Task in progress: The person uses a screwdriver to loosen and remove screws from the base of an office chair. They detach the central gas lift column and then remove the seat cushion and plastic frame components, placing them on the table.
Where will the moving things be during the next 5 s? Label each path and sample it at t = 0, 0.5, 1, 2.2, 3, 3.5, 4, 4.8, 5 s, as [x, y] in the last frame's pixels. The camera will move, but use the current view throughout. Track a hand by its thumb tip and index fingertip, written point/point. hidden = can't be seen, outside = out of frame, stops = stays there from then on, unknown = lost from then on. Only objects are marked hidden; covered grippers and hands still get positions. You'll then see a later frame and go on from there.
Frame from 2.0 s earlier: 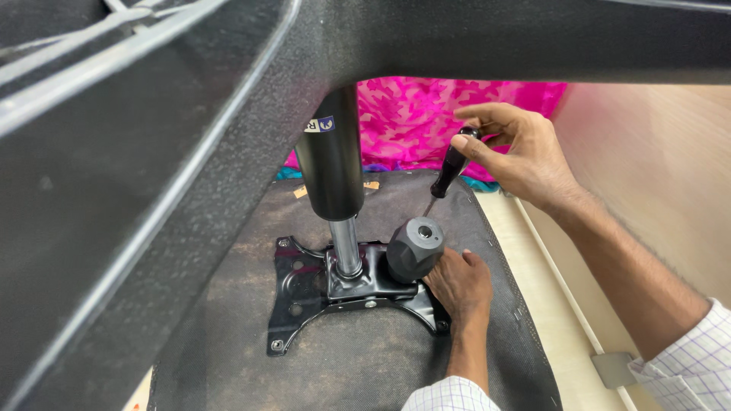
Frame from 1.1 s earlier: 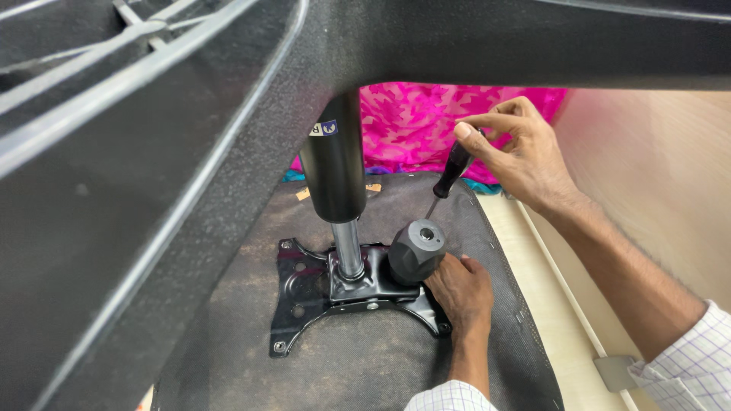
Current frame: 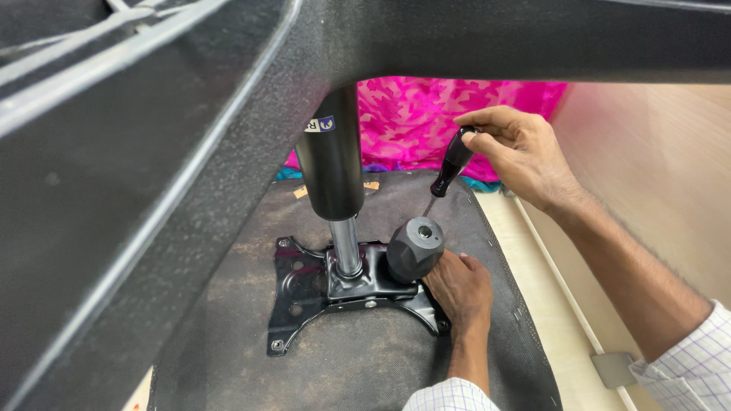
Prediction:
left hand: [467, 252]/[446, 249] [465, 252]/[444, 249] [464, 252]/[446, 251] [466, 254]/[446, 253] [466, 254]/[440, 247] [466, 252]/[440, 245] [468, 253]/[441, 246] [468, 258]/[436, 230] [473, 257]/[475, 250]
right hand: [465, 137]/[457, 120] [464, 134]/[459, 115] [457, 133]/[451, 115] [459, 135]/[462, 124] [467, 133]/[456, 118] [471, 131]/[467, 102] [475, 128]/[467, 122] [453, 145]/[455, 118] [447, 149]/[453, 126]

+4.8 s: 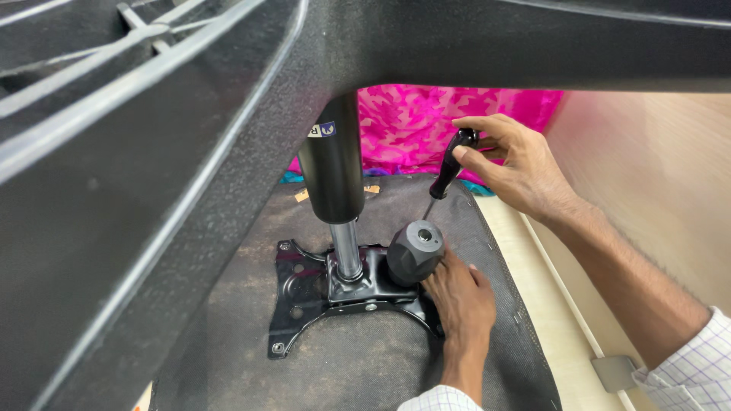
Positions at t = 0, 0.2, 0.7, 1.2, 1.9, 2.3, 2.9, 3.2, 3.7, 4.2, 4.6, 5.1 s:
left hand: [472, 263]/[440, 236] [477, 263]/[479, 256] [410, 197]/[419, 194] [410, 222]/[416, 215] [410, 224]/[415, 215] [416, 226]/[416, 217] stops
right hand: [456, 152]/[458, 125] [450, 156]/[455, 133] [453, 153]/[447, 122] [448, 149]/[453, 129] [451, 144]/[449, 119] [458, 146]/[462, 110] [449, 142]/[462, 133] stops

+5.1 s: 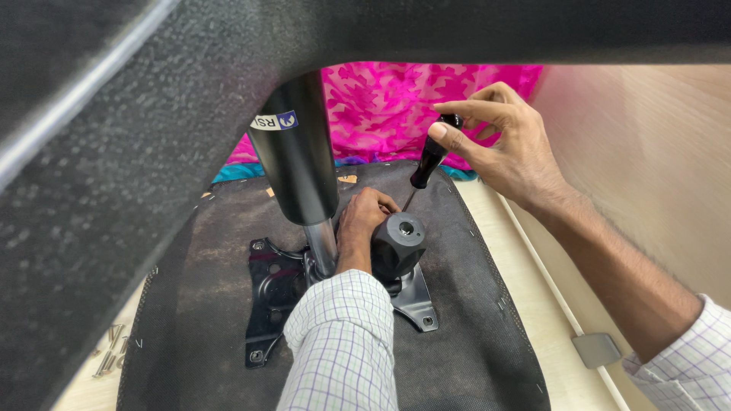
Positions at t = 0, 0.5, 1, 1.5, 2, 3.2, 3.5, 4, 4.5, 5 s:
left hand: [401, 221]/[399, 210] [398, 218]/[398, 209] [397, 218]/[398, 209] [398, 218]/[397, 208] [395, 215]/[395, 208] [392, 213]/[395, 205] stops
right hand: [438, 137]/[444, 115] [436, 136]/[447, 113] [440, 131]/[450, 104] [444, 128]/[442, 108] [440, 129]/[444, 104] [439, 126]/[438, 95] [436, 131]/[445, 109] stops

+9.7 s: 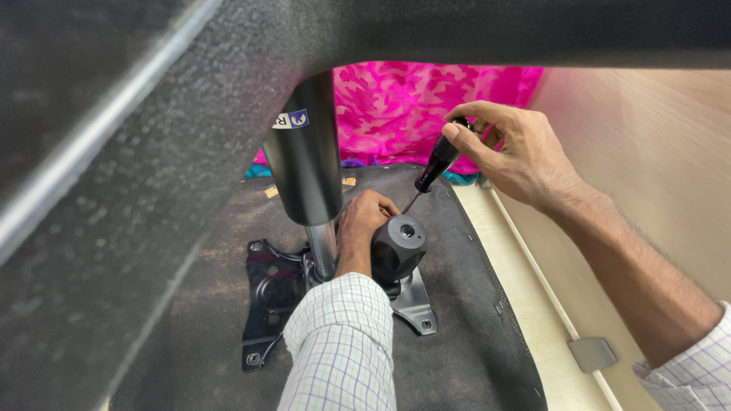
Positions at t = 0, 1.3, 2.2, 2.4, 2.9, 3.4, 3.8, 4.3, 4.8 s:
black-handled screwdriver: [432, 172] [447, 180] [476, 180] [458, 164] [436, 168] [426, 175] [420, 172] [427, 169] [427, 170]
right hand: [453, 134]/[459, 124] [450, 147]/[453, 126] [484, 159]/[496, 126] [463, 145]/[476, 108] [441, 150]/[452, 112] [425, 161]/[438, 119] [428, 151]/[431, 111] [441, 140]/[441, 104] [445, 137]/[441, 110]

